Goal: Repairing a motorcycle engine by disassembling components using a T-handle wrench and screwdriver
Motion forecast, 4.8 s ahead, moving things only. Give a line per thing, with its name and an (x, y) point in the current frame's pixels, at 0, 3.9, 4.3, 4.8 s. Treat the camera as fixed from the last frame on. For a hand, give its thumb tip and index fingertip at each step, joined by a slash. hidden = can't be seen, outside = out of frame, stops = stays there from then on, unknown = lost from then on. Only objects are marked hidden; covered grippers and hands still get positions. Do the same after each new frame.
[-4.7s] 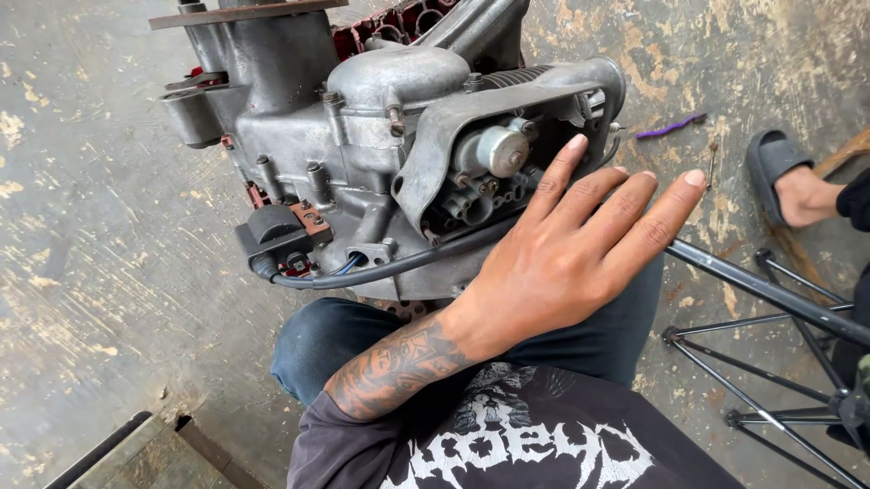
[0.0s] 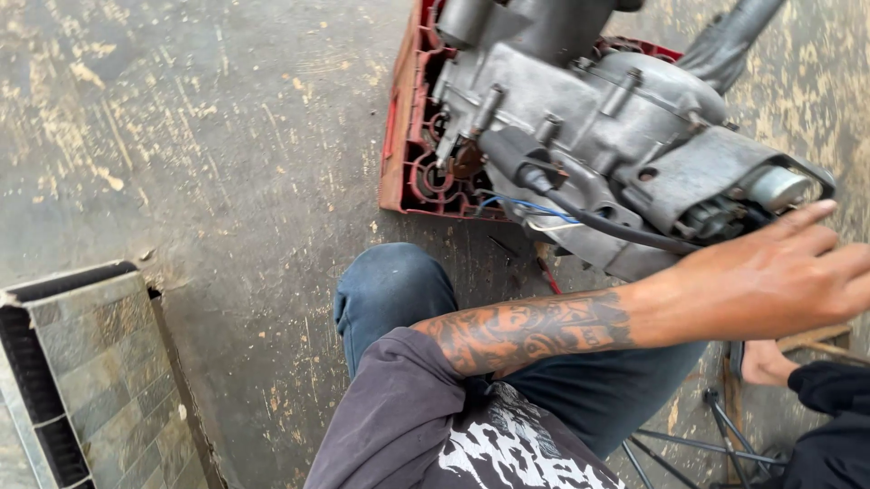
left hand: (837, 279)/(845, 277) (727, 226)/(789, 187) (708, 244)/(794, 173) (718, 232)/(809, 169)

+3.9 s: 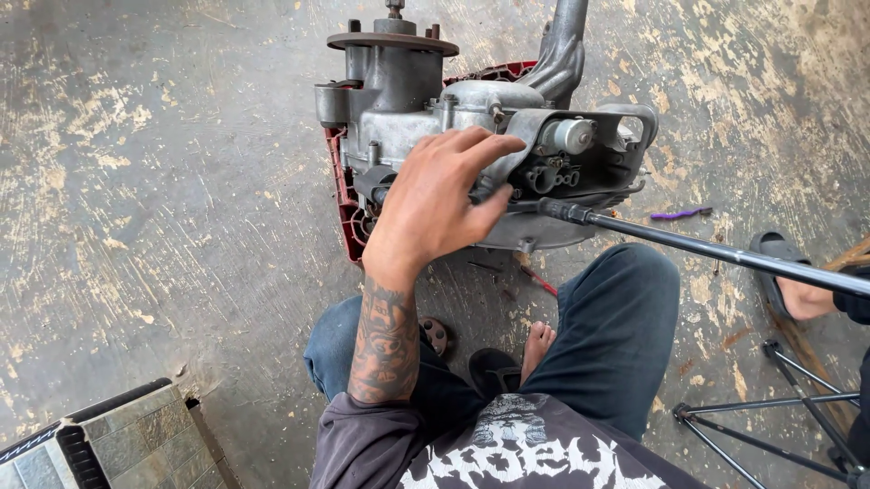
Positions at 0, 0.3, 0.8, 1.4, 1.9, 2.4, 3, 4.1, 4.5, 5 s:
black T-handle socket wrench: hidden hidden hidden (744, 234) (619, 172) (834, 205) (869, 28) (733, 45) (638, 114) outside
left hand: (502, 193)/(519, 149) (492, 211)/(515, 140) (487, 201)/(511, 135) (642, 223)/(679, 179) (630, 176)/(670, 132) (809, 128)/(786, 122) (774, 26)/(770, 28) (623, 24)/(616, 47) (581, 40)/(580, 64) (586, 11)/(594, 34)

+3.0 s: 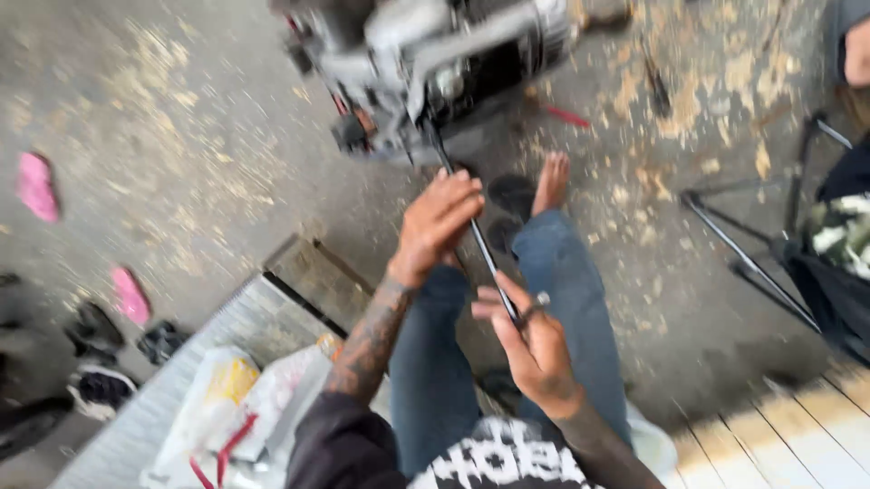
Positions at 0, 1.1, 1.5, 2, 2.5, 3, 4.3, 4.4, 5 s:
black T-handle socket wrench: (480, 240) (443, 234) (434, 229) (415, 223) (428, 229) (426, 227) (423, 225) stops
left hand: (474, 208)/(481, 199) (422, 189)/(433, 180) (409, 190)/(419, 186) (403, 188)/(421, 173) (414, 188)/(427, 180) (413, 179)/(419, 185) (404, 176)/(420, 170) (403, 179)/(422, 161) (400, 181)/(410, 178)
right hand: (500, 317)/(498, 272) (461, 301)/(451, 295) (445, 334)/(450, 336) (426, 266)/(403, 246) (450, 286)/(435, 291) (443, 295)/(445, 271) (443, 292)/(433, 300) (461, 288)/(429, 309) (427, 291)/(426, 269)

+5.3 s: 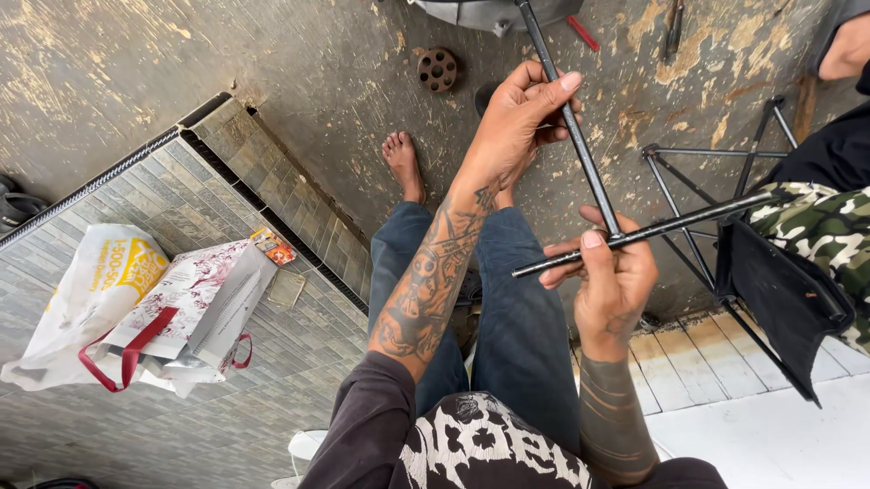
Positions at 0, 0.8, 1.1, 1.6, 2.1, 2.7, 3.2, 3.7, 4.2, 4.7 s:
black T-handle socket wrench: (580, 147) (580, 155) (589, 147) (569, 146) (567, 144) (562, 148) (553, 144) (545, 168) (553, 216) (551, 252)
left hand: (565, 83)/(560, 88) (550, 80)/(565, 54) (543, 80)/(559, 58) (546, 67)/(541, 80) (543, 71)/(545, 78) (536, 77)/(552, 69) (526, 68)/(527, 92) (529, 125)/(540, 109) (540, 175)/(557, 151) (536, 184)/(540, 171)
right hand: (593, 237)/(588, 210) (594, 227)/(606, 192) (638, 219)/(575, 212) (596, 228)/(602, 209) (622, 265)/(612, 270) (592, 273)/(575, 276) (585, 242)/(576, 228) (584, 278)/(578, 283) (575, 314)/(559, 317) (570, 308)/(587, 320)

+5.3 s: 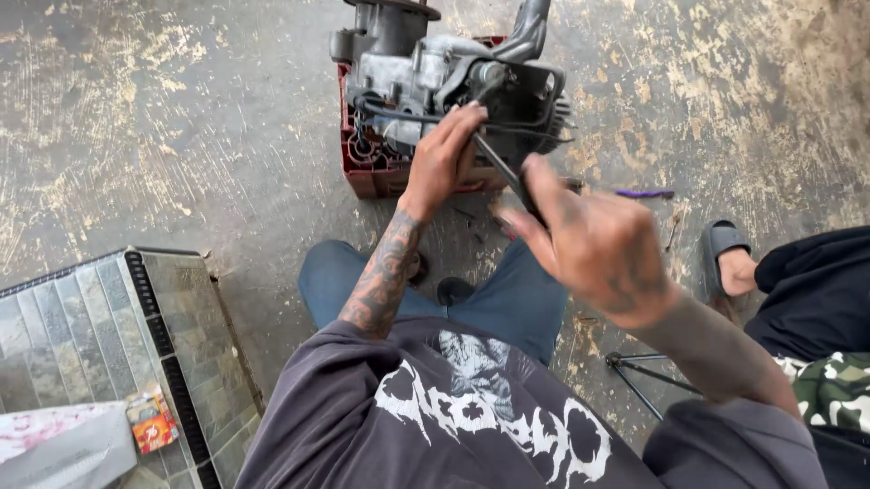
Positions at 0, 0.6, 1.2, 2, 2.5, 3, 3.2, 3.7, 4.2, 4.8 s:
black T-handle socket wrench: (506, 174) (510, 153) (519, 163) (515, 159) (508, 159) (514, 159) (521, 155) (509, 168) (517, 162) (520, 155)
left hand: (479, 138)/(485, 114) (478, 137)/(485, 106) (477, 141)/(488, 109) (499, 155)/(481, 108) (492, 148)/(482, 114) (486, 146)/(487, 117) (487, 141)/(487, 118) (490, 141)/(489, 120) (492, 142)/(492, 118) (498, 142)/(491, 124)
right hand: (516, 207)/(542, 158) (535, 178)/(551, 157) (561, 171)/(578, 187) (549, 181)/(563, 186) (558, 178)/(550, 161) (555, 183)/(545, 168) (550, 175)/(572, 144) (557, 181)/(547, 157) (553, 188)/(553, 168) (537, 172)/(559, 148)

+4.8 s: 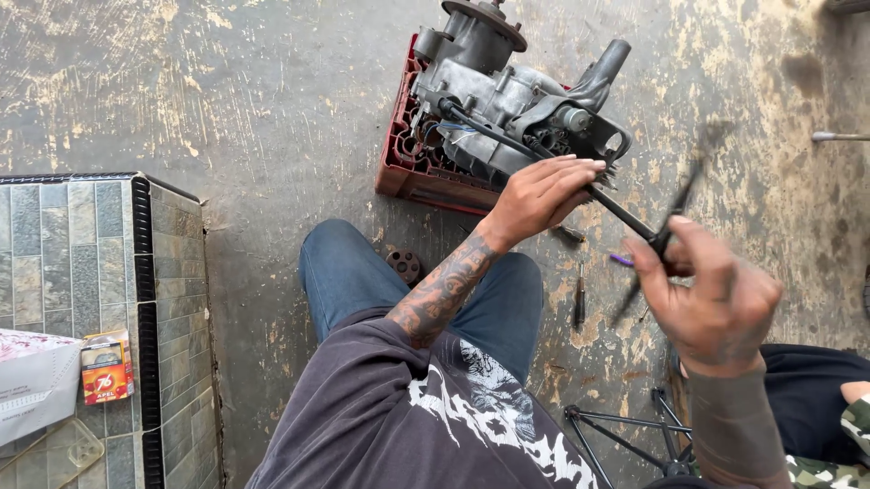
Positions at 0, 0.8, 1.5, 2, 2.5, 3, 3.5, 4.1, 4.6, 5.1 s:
black T-handle socket wrench: (623, 213) (616, 210) (617, 199) (614, 202) (602, 199) (612, 193) (606, 194) (608, 182) stops
left hand: (590, 195)/(594, 175) (590, 212)/(603, 166) (582, 196)/(591, 164) (583, 187)/(592, 166) (579, 184)/(593, 161) (571, 182)/(589, 160) (568, 179)/(588, 156) (561, 174)/(578, 153) stops
right hand: (643, 235)/(686, 219) (598, 204)/(603, 191) (596, 198)/(611, 189) (591, 196)/(613, 192) (591, 197)/(613, 194) (589, 192)/(601, 176) (585, 186)/(596, 174) (572, 176)/(595, 172) (573, 167)/(594, 171) (567, 172)/(591, 171)

